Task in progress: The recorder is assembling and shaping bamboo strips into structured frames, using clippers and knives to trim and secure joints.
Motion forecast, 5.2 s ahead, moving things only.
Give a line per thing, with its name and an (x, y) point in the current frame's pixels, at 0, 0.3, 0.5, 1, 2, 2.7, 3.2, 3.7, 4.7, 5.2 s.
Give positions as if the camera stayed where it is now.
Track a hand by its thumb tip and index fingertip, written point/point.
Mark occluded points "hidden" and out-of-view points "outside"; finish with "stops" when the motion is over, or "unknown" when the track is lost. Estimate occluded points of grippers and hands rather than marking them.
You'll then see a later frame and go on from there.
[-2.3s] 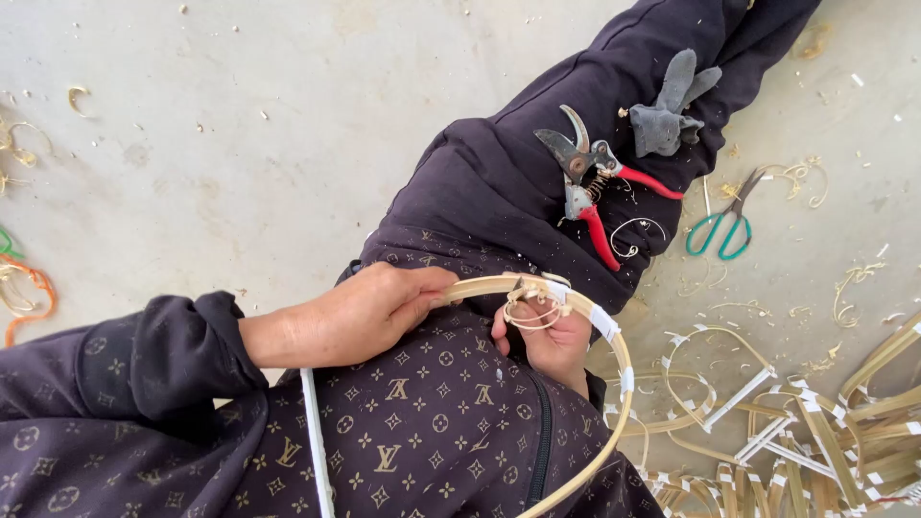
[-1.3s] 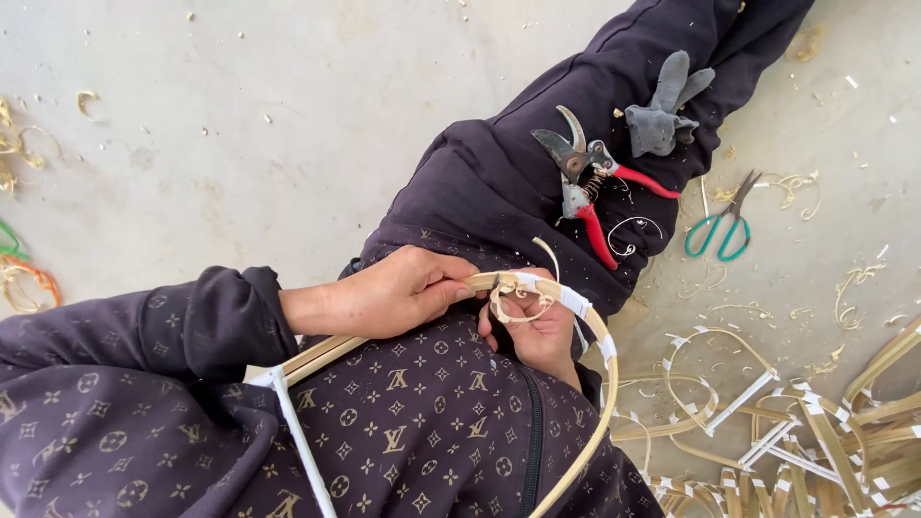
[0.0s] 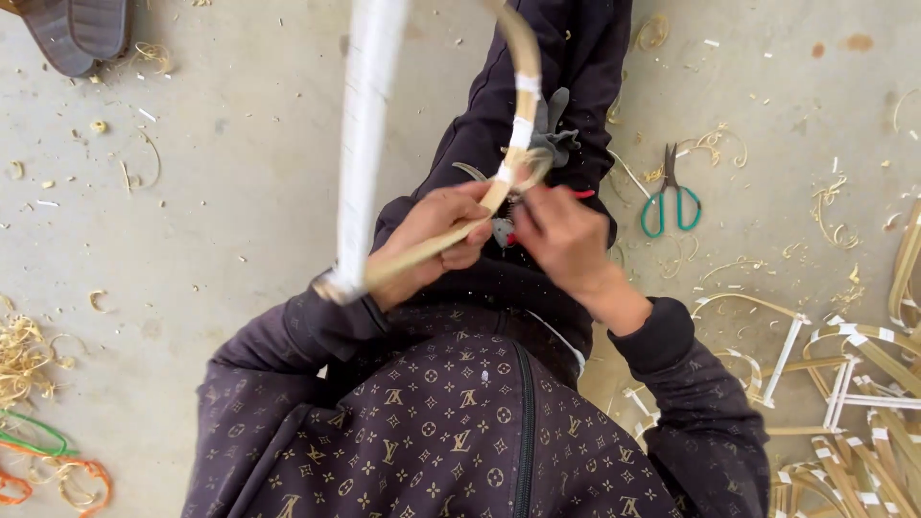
U-shaped bamboo frame with white-wrapped crossbars: (482, 209) (473, 224) (496, 262) (529, 269) (527, 282) (532, 279) (586, 281) (551, 248) (536, 219) (518, 231)
wooden-handled knife: (530, 230) (611, 296) (576, 336) (553, 317) (546, 313) (551, 317) (543, 309) (515, 291) (486, 252) (491, 240)
left hand: (479, 211)/(515, 187) (472, 220)/(491, 198) (465, 242)/(492, 195) (482, 222)/(500, 219) (481, 232)/(503, 217) (473, 235)/(494, 226) (480, 232)/(498, 228) (470, 232)/(475, 236) (463, 220)/(468, 226) (458, 222)/(463, 228)
right hand: (518, 207)/(524, 169) (603, 200)/(634, 153) (544, 230)/(527, 218) (507, 237)/(497, 205) (508, 243)/(494, 209) (505, 245)/(493, 212) (505, 235)/(492, 214) (484, 247)/(480, 216) (479, 255)/(471, 209) (484, 243)/(477, 220)

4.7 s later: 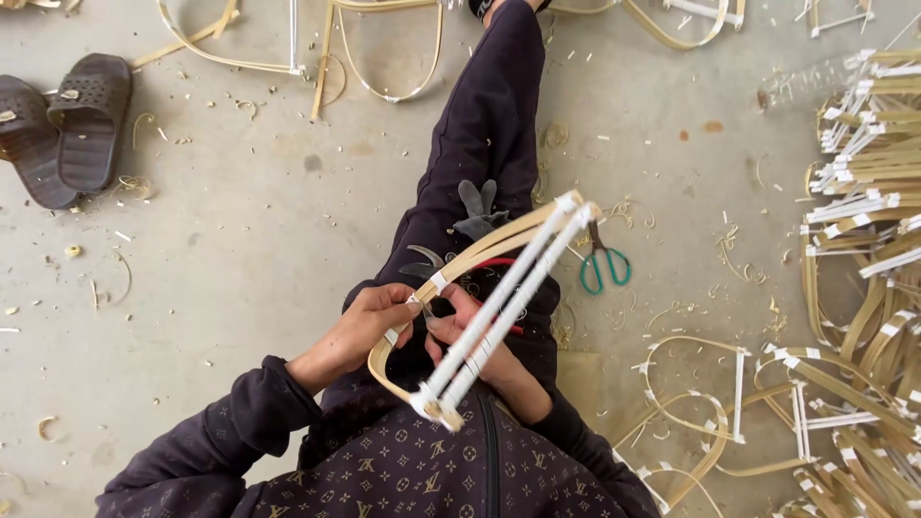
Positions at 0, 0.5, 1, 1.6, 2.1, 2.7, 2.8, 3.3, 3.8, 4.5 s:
U-shaped bamboo frame with white-wrapped crossbars: (482, 295) (468, 308) (506, 298) (517, 319) (514, 313) (502, 297) (517, 301) (520, 309) (518, 313) (433, 257)
wooden-handled knife: (439, 328) (442, 317) (481, 361) (485, 363) (481, 363) (482, 349) (482, 347) (476, 368) (480, 358) (532, 332)
left hand: (417, 303)/(423, 308) (413, 306)/(419, 311) (428, 310)/(438, 315) (427, 312)/(439, 316) (426, 308)/(436, 314) (415, 308)/(427, 315) (417, 313)/(429, 319) (425, 312)/(437, 311) (413, 318)/(428, 312) (383, 290)/(394, 287)
right hand: (433, 331)/(422, 292) (436, 320)/(429, 301) (456, 313)/(449, 304) (453, 315)/(440, 305) (449, 315)/(437, 301) (455, 321)/(462, 272) (460, 302)/(455, 272) (441, 321)/(433, 296) (447, 308)/(431, 312) (522, 243)/(524, 208)

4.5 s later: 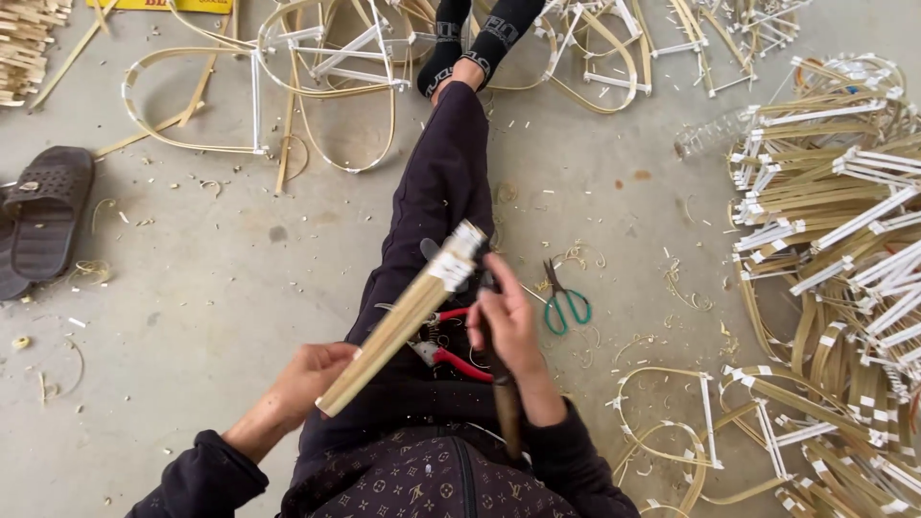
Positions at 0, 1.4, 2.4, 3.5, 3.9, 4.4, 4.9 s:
U-shaped bamboo frame with white-wrapped crossbars: (403, 319) (442, 282) (475, 227) (470, 301) (452, 309) (446, 282) (408, 237)
wooden-handled knife: (501, 377) (461, 404) (480, 375) (450, 342) (433, 344) (462, 339) (468, 350)
left hand: (356, 356)/(367, 353) (386, 305)/(397, 298) (367, 327)/(351, 301) (427, 315)/(434, 293) (408, 310)/(416, 283) (406, 291)/(410, 265) (385, 265)/(388, 244)
right hand: (480, 294)/(479, 264) (430, 343)/(413, 318) (457, 301)/(449, 265) (437, 304)/(433, 291) (421, 308)/(416, 299) (443, 305)/(436, 285) (458, 316)/(456, 284)

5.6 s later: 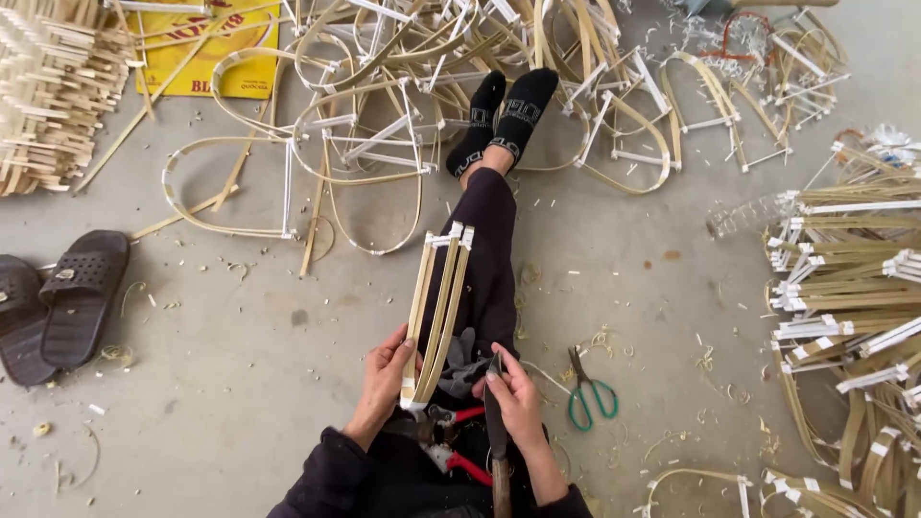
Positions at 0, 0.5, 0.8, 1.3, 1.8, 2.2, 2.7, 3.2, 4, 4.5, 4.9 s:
U-shaped bamboo frame with white-wrapped crossbars: (436, 317) (404, 326) (441, 354) (436, 362) (454, 376) (453, 370) (468, 345) (443, 352) (440, 357) (449, 350) (515, 252)
wooden-handled knife: (497, 439) (492, 435) (486, 438) (476, 438) (496, 443) (498, 430) (512, 420) (510, 420) (509, 423) (512, 426) (515, 433)
left hand: (410, 343)/(413, 322) (390, 347)/(404, 326) (409, 360)/(420, 342) (403, 369)/(419, 355) (403, 375)/(420, 361) (405, 377)/(420, 364) (414, 359)/(434, 355) (415, 354)/(435, 354) (411, 357)/(430, 356) (419, 357)/(437, 355) (448, 293)/(464, 284)
right hand: (488, 378)/(494, 348) (494, 366)/(480, 355) (479, 370)/(466, 360) (467, 374)/(452, 370) (485, 369)/(475, 338) (463, 361)/(458, 326) (473, 349)/(464, 320) (475, 344)/(466, 309) (472, 348)/(462, 314) (474, 350)/(466, 314) (489, 360)/(480, 323)

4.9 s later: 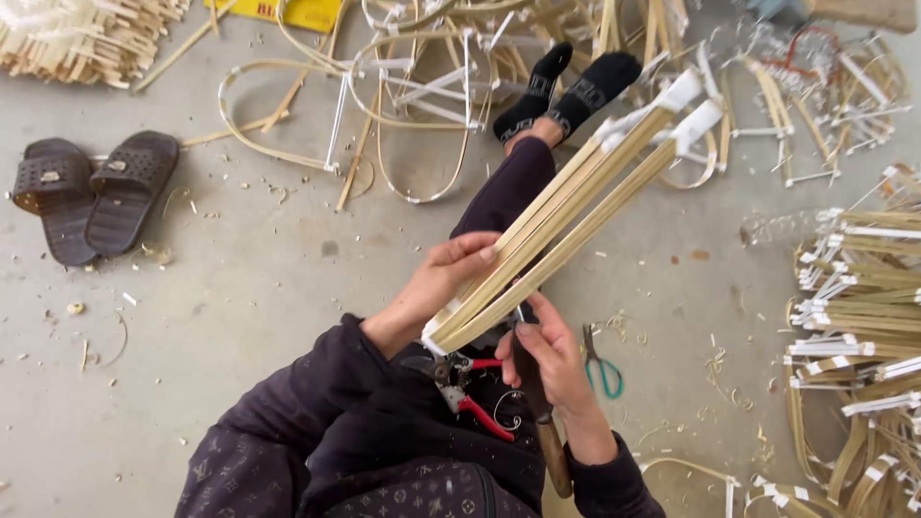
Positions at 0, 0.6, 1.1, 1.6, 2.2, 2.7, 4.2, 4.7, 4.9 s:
U-shaped bamboo frame with white-wrapped crossbars: (568, 216) (532, 383) (546, 388) (494, 407) (524, 424) (542, 474) (494, 396) (518, 375) (548, 378)
wooden-handled knife: (538, 400) (529, 435) (516, 440) (566, 427) (482, 452) (477, 448) (512, 378) (512, 371) (466, 404)
left hand: (489, 250)/(507, 243) (449, 364)/(469, 365) (454, 368)/(472, 372) (416, 382)/(433, 386) (435, 374)/(452, 375) (452, 401)/(470, 407) (420, 381)/(426, 401) (424, 378)/(440, 375) (441, 364)/(454, 367)
right hand: (523, 325)/(516, 285) (494, 370)/(489, 356) (474, 385)/(475, 349) (535, 342)/(530, 343) (472, 420)/(464, 380) (470, 423)/(475, 388) (511, 363)/(504, 335) (509, 356)/(505, 328) (466, 393)/(464, 347)

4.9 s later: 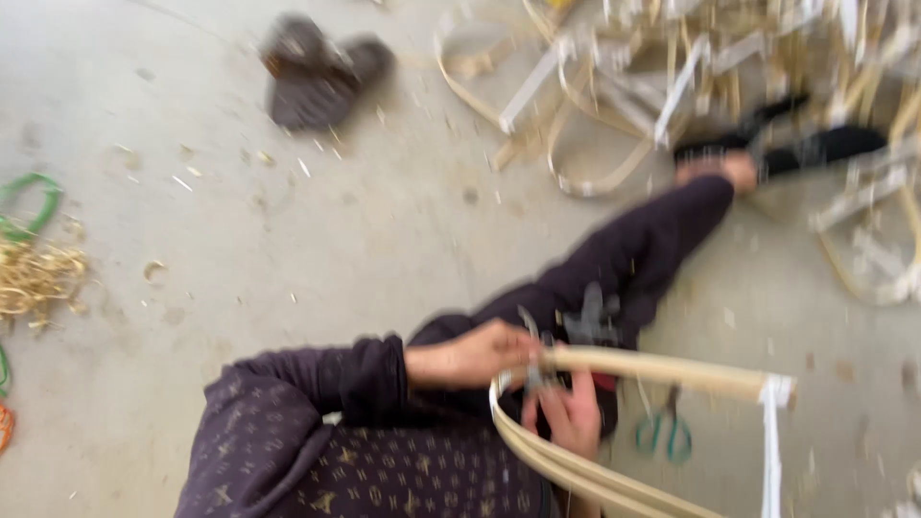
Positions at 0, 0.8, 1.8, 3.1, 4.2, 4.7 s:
U-shaped bamboo frame with white-wrapped crossbars: (640, 424) (631, 486) (595, 502) (498, 490) (507, 498) (489, 492)
wooden-handled knife: (541, 403) (588, 445) (540, 430) (573, 435) (548, 430) (570, 441)
left hand: (537, 353)/(544, 362) (513, 381)/(533, 391) (537, 389)/(542, 408) (467, 391)/(473, 409) (479, 388)/(483, 409) (460, 389)/(467, 408)
right hand: (547, 392)/(562, 349) (587, 407)/(586, 380) (542, 423)/(555, 396) (561, 424)/(569, 423) (551, 424)/(549, 401) (571, 427)/(566, 412)

